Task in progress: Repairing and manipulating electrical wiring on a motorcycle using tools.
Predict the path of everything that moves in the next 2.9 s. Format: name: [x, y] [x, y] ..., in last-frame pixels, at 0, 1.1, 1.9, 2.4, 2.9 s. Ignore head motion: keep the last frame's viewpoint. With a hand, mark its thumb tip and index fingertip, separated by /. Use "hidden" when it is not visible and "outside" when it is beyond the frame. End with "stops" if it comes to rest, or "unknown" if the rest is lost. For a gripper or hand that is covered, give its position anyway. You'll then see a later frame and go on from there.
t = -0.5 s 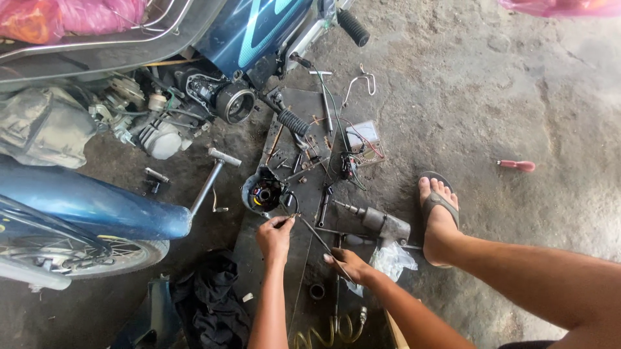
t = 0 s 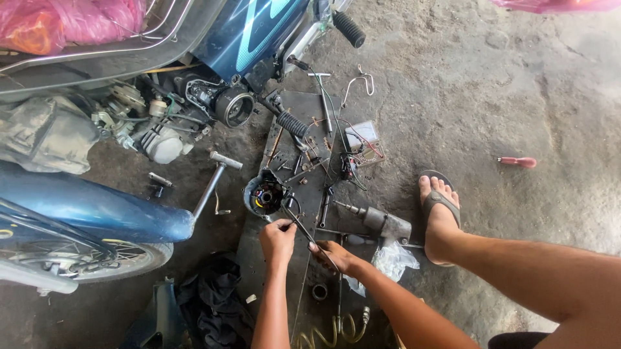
metal scissors: [312, 241] [314, 243] [343, 219] [337, 241] hidden
black cloth rag: [215, 302] [215, 302] [221, 303] [227, 304] [247, 274]
left hand: [294, 223]/[290, 221] [290, 225]/[287, 222] [237, 270]/[208, 252] [207, 278]/[216, 275] [282, 320]/[255, 233]
right hand: [309, 244]/[315, 258] [308, 250]/[323, 253] [342, 236]/[352, 230] [272, 275]/[287, 261] [251, 202]/[252, 206]

